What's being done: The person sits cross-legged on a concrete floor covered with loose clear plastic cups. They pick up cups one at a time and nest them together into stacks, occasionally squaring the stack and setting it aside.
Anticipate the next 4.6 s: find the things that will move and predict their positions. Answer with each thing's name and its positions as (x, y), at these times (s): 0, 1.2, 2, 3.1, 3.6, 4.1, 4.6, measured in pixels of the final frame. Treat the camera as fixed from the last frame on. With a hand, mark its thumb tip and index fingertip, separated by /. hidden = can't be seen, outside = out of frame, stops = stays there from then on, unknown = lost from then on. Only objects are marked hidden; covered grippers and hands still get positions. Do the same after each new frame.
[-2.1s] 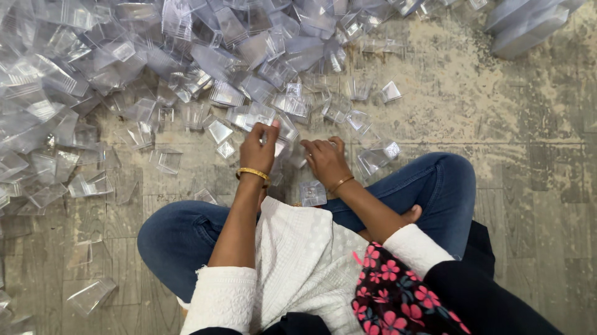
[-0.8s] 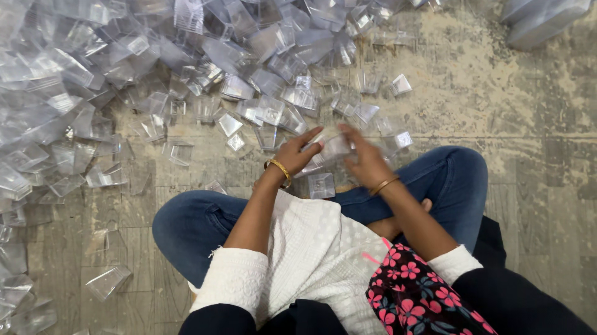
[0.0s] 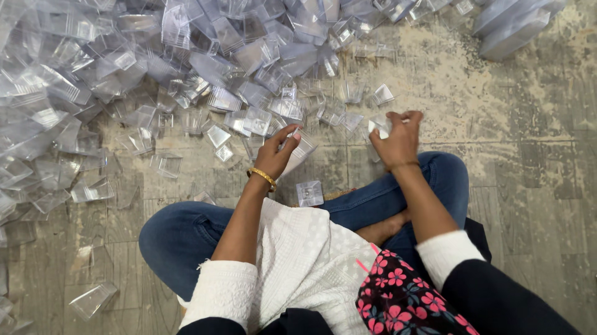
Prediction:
stack of clear plastic cups: (297, 154) (299, 153) (295, 168) (283, 154) (292, 167) (285, 158) (283, 156)
clear plastic cup: (379, 130) (353, 122) hidden hidden hidden hidden hidden
clear plastic cup: hidden hidden hidden (320, 126) (331, 135) hidden hidden
clear plastic cup: hidden hidden hidden hidden hidden (368, 142) (347, 126)
left hand: (298, 137)/(298, 127) (298, 142)/(296, 131) (290, 137)/(290, 138) (267, 126)/(277, 126) (291, 141)/(297, 137) (274, 125)/(286, 125) (264, 124)/(277, 125)
right hand: (374, 132)/(387, 112) (346, 137)/(364, 102) (330, 108)/(332, 103) (325, 127)/(320, 120) (339, 126)/(330, 119) (360, 151)/(375, 125) (341, 134)/(348, 101)

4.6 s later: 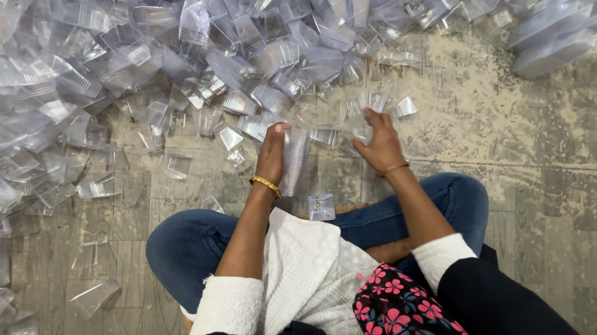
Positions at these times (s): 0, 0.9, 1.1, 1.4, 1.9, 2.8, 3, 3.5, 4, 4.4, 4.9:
stack of clear plastic cups: (294, 161) (296, 162) (313, 170) (304, 165) (308, 165) (291, 164) (297, 169) (371, 132) (534, 83) (563, 40) (563, 40)
clear plastic cup: (351, 109) (351, 109) (351, 109) (351, 108) (317, 137) hidden hidden hidden hidden hidden hidden
left hand: (278, 127)/(290, 128) (292, 137)/(287, 133) (310, 145)/(309, 136) (296, 133)/(306, 126) (301, 135)/(310, 123) (266, 126)/(297, 119) (270, 132)/(305, 127) (278, 134)/(298, 134) (247, 155)/(266, 156) (243, 160)/(261, 162) (233, 162)/(197, 148)
right hand: (355, 140)/(366, 108) (323, 146)/(324, 114) (339, 163)/(320, 126) (355, 111)/(352, 92) (327, 126)/(321, 125) (299, 214)/(316, 135) (307, 221)/(312, 138) (412, 158)/(387, 108) (577, 82)/(540, 75) (585, 54)/(555, 62) (365, 126)/(390, 106)

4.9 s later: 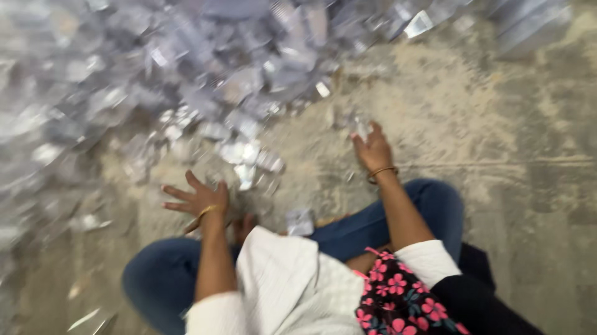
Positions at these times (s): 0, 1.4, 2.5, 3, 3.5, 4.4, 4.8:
tall stack of clear plastic cups: hidden hidden hidden hidden (253, 11) (305, 143) (299, 159)
left hand: (224, 182)/(189, 171) (282, 110)/(266, 93) (241, 150)/(210, 156) (252, 113)/(225, 91) (230, 106)/(222, 92) (299, 134)/(298, 120) (299, 138)/(297, 132)
right hand: (348, 136)/(373, 114) (313, 163)/(313, 155) (297, 213)/(289, 205) (301, 219)/(291, 207) outside (326, 116)/(323, 108) (316, 138)/(314, 122)

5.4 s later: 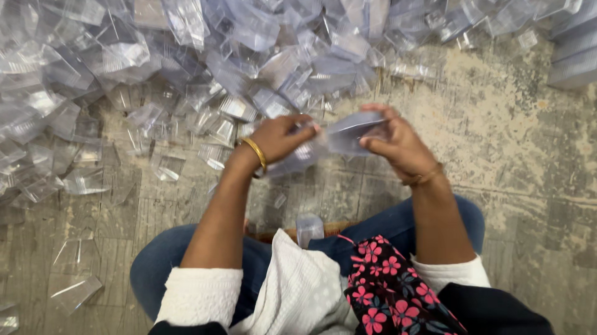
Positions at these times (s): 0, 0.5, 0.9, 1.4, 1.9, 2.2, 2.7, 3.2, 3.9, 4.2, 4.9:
tall stack of clear plastic cups: (297, 156) (305, 141) (302, 151) (299, 150) (322, 142) (327, 116) (314, 124) (323, 158) (308, 140) (304, 150) (320, 182)
short stack of clear plastic cups: (357, 133) (327, 232) (373, 159) (340, 202) hidden hidden hidden hidden hidden hidden hidden
clear plastic cup: hidden hidden hidden hidden hidden hidden hidden hidden (352, 189) (308, 217) (309, 219)
left hand: (317, 132)/(307, 121) (327, 115)/(308, 98) (328, 132)/(311, 119) (324, 131)/(308, 117) (329, 119)/(337, 99) (302, 90)/(309, 65) (289, 93)/(321, 94) (327, 125)/(336, 106) (312, 113)/(314, 97) (315, 119)/(322, 110) (346, 160)/(341, 169)
right hand: (361, 145)/(362, 112) (335, 251)/(328, 216) (379, 183)/(377, 144) (346, 223)/(339, 187) (377, 126)/(356, 109) (318, 168)/(323, 133) (334, 166)/(337, 134) (362, 142)/(356, 123) (366, 198)/(361, 194) (309, 238)/(301, 226) (368, 199)/(363, 155)

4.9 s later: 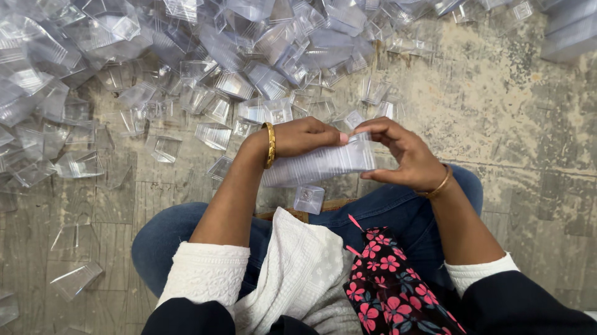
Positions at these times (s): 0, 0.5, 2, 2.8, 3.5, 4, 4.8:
tall stack of clear plastic cups: (319, 162) (294, 142) (322, 137) (318, 143) (302, 131) (312, 139) (303, 137)
left hand: (345, 137)/(340, 148) (323, 96)/(317, 107) (336, 127)/(319, 119) (337, 137)/(306, 140) (320, 118)/(315, 101) (332, 128)/(320, 113) (324, 118)/(311, 105)
right hand: (368, 176)/(362, 131) (323, 222)/(321, 186) (352, 150)/(361, 109) (356, 147)/(356, 119) (356, 142)/(350, 133) (345, 137)/(342, 116) (362, 140)/(359, 131)

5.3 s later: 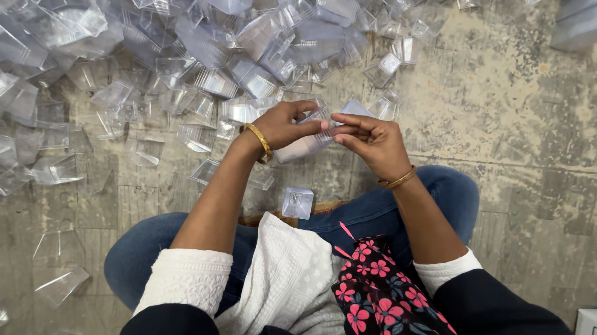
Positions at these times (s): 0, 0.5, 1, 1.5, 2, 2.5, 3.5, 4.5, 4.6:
tall stack of clear plastic cups: (302, 140) (299, 141) (304, 142) (302, 138) (298, 129) (300, 124) (341, 157) hidden hidden
stack of clear plastic cups: (354, 114) (356, 113) (352, 113) (352, 113) (342, 90) (346, 85) (590, 54) stops
left hand: (324, 127)/(313, 107) (322, 124)/(305, 108) (327, 126)/(318, 108) (321, 134)/(317, 102) (316, 119)/(311, 93) (314, 121)/(304, 90) (339, 136)/(333, 137) (271, 143)/(265, 130) (274, 118)/(280, 111)
right hand: (340, 139)/(336, 116) (364, 121)/(363, 107) (335, 145)/(328, 122) (355, 134)/(354, 106) (344, 108)/(348, 89) (339, 89)/(370, 61) (352, 171)/(351, 148) (318, 86)/(317, 78) (319, 86)/(322, 78)

